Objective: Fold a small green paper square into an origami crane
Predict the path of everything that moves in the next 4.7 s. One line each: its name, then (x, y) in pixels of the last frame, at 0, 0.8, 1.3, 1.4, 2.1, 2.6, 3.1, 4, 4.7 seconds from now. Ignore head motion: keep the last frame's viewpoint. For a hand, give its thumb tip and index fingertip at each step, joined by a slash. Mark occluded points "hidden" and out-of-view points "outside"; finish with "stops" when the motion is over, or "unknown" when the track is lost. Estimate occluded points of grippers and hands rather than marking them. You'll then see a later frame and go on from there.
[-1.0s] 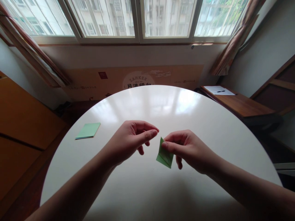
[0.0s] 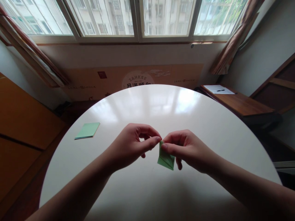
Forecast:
folded green origami paper: (166, 157) (170, 157) (170, 157) (170, 159) (172, 159) (171, 161) (173, 161) (169, 140) (160, 142)
left hand: (161, 140)/(161, 144) (156, 140)/(161, 143) (157, 142)/(159, 147) (156, 142)/(158, 147) (159, 142)/(162, 146) (155, 147)/(157, 151) (159, 144)/(158, 150) (166, 138)/(163, 146) (162, 137)/(162, 142)
right hand: (160, 151)/(161, 155) (162, 149)/(164, 155) (160, 147)/(164, 154) (160, 148)/(163, 154) (161, 148)/(163, 155) (161, 150)/(163, 159) (161, 150)/(164, 157) (166, 131)/(164, 138) (162, 137)/(162, 139)

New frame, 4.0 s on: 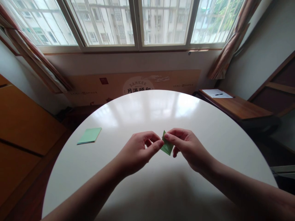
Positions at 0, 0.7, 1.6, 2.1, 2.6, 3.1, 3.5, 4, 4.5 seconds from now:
folded green origami paper: (167, 144) (158, 146) (160, 144) (159, 144) (161, 147) (159, 142) (157, 135) (159, 136) (164, 142)
left hand: (164, 142)/(161, 149) (161, 141)/(160, 146) (163, 142)/(160, 147) (162, 144)/(161, 149) (163, 149)/(163, 154) (158, 142)/(158, 146) (157, 133)/(156, 137) (164, 141)/(161, 144) (160, 141)/(158, 143)
right hand: (164, 135)/(163, 142) (160, 141)/(161, 143) (161, 142)/(164, 145) (162, 144)/(163, 144) (168, 151)/(169, 153) (170, 145)/(170, 146) (159, 143)/(160, 141) (161, 139)/(161, 139) (161, 142)/(163, 147)

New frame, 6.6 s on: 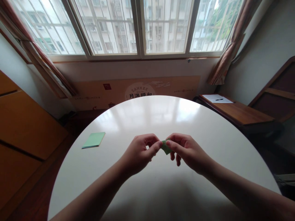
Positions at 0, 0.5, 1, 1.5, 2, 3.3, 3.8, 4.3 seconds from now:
folded green origami paper: (166, 147) (166, 143) (167, 150) (169, 155) (166, 149) (162, 140) (165, 147) (162, 142)
left hand: (163, 144)/(161, 152) (162, 143)/(162, 149) (165, 148)/(165, 153) (164, 154)/(167, 161) (161, 147)/(163, 153) (161, 140)/(159, 144) (166, 149)/(160, 154) (164, 142)/(162, 147)
right hand: (165, 143)/(165, 149) (164, 147)/(165, 150) (165, 148)/(168, 151) (168, 152)/(169, 154) (167, 148)/(167, 150) (163, 148)/(162, 146) (165, 144)/(168, 149) (163, 143)/(162, 149)

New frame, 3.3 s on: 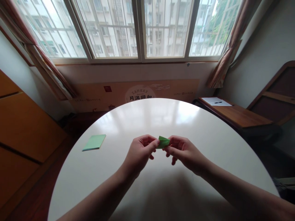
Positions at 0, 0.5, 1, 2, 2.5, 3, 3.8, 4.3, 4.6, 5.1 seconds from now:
folded green origami paper: (163, 142) (166, 149) (163, 145) (167, 148) (167, 148) (166, 150) (168, 149) (166, 153) (167, 148) (167, 144)
left hand: (162, 143)/(160, 146) (167, 151)/(161, 156) (165, 144)/(163, 150) (165, 145)/(164, 151) (165, 144)/(164, 152) (165, 148)/(165, 152) (162, 146)/(163, 148) (157, 150)/(158, 155) (157, 141)/(157, 144) (161, 144)/(161, 148)
right hand: (164, 150)/(163, 149) (166, 147)/(168, 151) (164, 146)/(163, 152) (165, 148)/(167, 154) (167, 145)/(168, 153) (165, 148)/(167, 155) (166, 146)/(170, 155) (164, 150)/(169, 159) (166, 146)/(170, 154) (164, 148)/(167, 151)

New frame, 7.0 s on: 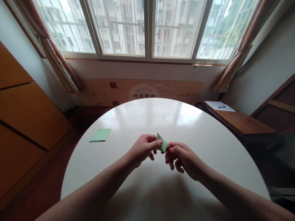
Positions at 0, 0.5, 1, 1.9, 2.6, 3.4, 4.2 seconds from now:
folded green origami paper: (162, 144) (164, 144) (164, 145) (173, 142) (170, 143) stops
left hand: (166, 142)/(162, 149) (168, 145)/(161, 150) (166, 142)/(159, 141) (164, 146)/(169, 142) (166, 143)/(166, 138) (170, 153)/(168, 157) (172, 149)/(175, 157)
right hand: (169, 151)/(165, 155) (164, 150)/(163, 158) (162, 151)/(162, 158) (171, 144)/(169, 143) (169, 144)/(166, 148) (170, 142)/(170, 147) (171, 142)/(174, 150)

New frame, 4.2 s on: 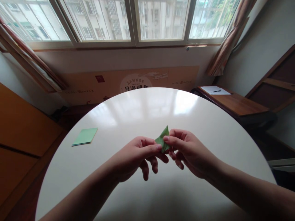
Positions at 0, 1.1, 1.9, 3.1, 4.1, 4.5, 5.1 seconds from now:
left hand: (166, 147)/(171, 156) (163, 142)/(161, 150) (164, 142)/(160, 149) (162, 151)/(162, 153) (164, 143)/(162, 152) (167, 147)/(162, 155) (167, 147)/(164, 155)
right hand: (163, 138)/(169, 147) (161, 140)/(161, 145) (161, 140)/(163, 146) (161, 143)/(161, 146) (165, 133)/(163, 143) (160, 143)/(160, 145) (163, 136)/(164, 141)

